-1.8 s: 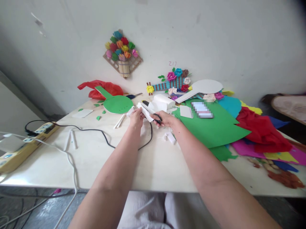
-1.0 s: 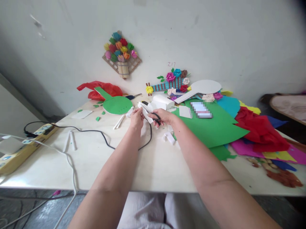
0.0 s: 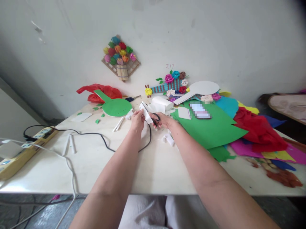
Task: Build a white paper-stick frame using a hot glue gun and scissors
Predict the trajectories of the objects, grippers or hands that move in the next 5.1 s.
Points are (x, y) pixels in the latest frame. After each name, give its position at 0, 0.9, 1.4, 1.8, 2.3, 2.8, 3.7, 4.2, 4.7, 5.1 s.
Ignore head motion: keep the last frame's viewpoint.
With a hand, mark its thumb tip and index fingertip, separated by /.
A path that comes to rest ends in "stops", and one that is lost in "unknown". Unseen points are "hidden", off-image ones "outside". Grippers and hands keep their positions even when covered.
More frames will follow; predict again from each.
black-handled scissors: (153, 117) (153, 118) (154, 118) (155, 118) (154, 118) (155, 117) (155, 116) (156, 116) (164, 108) (166, 113)
right hand: (148, 114)/(149, 120) (148, 116)/(151, 122) (149, 115)/(152, 121) (149, 116)/(154, 121) (150, 115)/(153, 120) (150, 115)/(153, 120) (150, 114)/(153, 119) (151, 113)/(152, 118) (158, 107)/(161, 111) (166, 117)/(170, 113)

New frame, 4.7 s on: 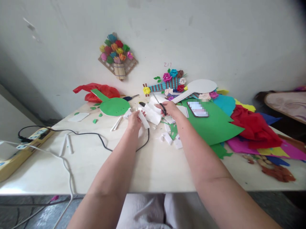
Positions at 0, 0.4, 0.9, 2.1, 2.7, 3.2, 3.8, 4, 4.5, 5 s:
black-handled scissors: (162, 106) (164, 112) (164, 119) (171, 118) stops
piece of white paper: (143, 119) (146, 116) (147, 115) (153, 115) (152, 115) (148, 115) (153, 120) stops
left hand: (140, 110)/(138, 111) (141, 109)/(139, 111) (142, 109)/(141, 110) (152, 113)/(152, 115) (152, 114)/(150, 115) (135, 108)/(136, 111) (148, 109)/(145, 112) (148, 109)/(146, 112) (144, 110)/(144, 113) (149, 109)/(146, 114)
right hand: (155, 106)/(158, 110) (164, 116)/(168, 112) (163, 117)/(165, 113) (166, 111)/(166, 111) (159, 112)/(159, 113) (150, 116)/(150, 117) (149, 111)/(147, 106) (148, 111)/(147, 109) (149, 111)/(147, 108) (149, 111)/(148, 112)

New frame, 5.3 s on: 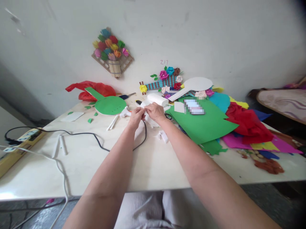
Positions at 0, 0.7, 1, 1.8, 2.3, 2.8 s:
piece of white paper: (151, 120) (149, 117) (149, 117) (148, 115) (150, 112) (150, 112)
left hand: (147, 109)/(144, 112) (140, 107)/(138, 112) (139, 106)/(137, 111) (137, 103)/(136, 107) (141, 102)/(144, 104) (144, 110)/(144, 112)
right hand: (147, 109)/(144, 110) (147, 110)/(147, 113) (145, 110)/(146, 110) (143, 104)/(143, 107) (150, 101)/(151, 105) (157, 114)/(151, 107)

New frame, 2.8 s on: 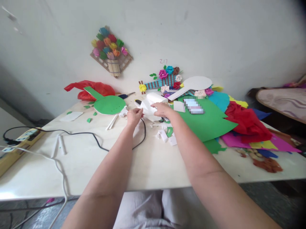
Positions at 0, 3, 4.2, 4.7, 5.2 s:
piece of white paper: (149, 111) hidden (138, 114) (137, 119) (137, 117)
white hot glue gun: (123, 113) hidden (147, 93) (145, 103) (147, 102)

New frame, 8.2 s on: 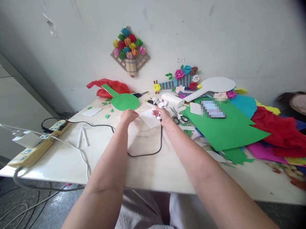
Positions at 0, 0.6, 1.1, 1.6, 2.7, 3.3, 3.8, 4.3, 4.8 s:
white hot glue gun: (161, 105) (162, 104) (163, 103) (169, 99) (162, 102) (166, 101) (165, 102) (162, 102) (157, 102)
left hand: (139, 116)/(137, 116) (147, 119)/(142, 114) (149, 112)/(148, 110) (147, 110)/(147, 111) (139, 114)/(134, 116) (145, 118)/(139, 119) (144, 114)/(139, 110) (145, 119)/(144, 113) (144, 120)/(144, 114)
right hand: (156, 107)/(157, 107) (156, 106)/(157, 106) (158, 104)/(159, 103) (164, 102)/(165, 101) (157, 105)/(157, 105) (162, 102)/(162, 103) (160, 104)/(161, 105) (157, 104)/(158, 104) (155, 101)/(154, 100)

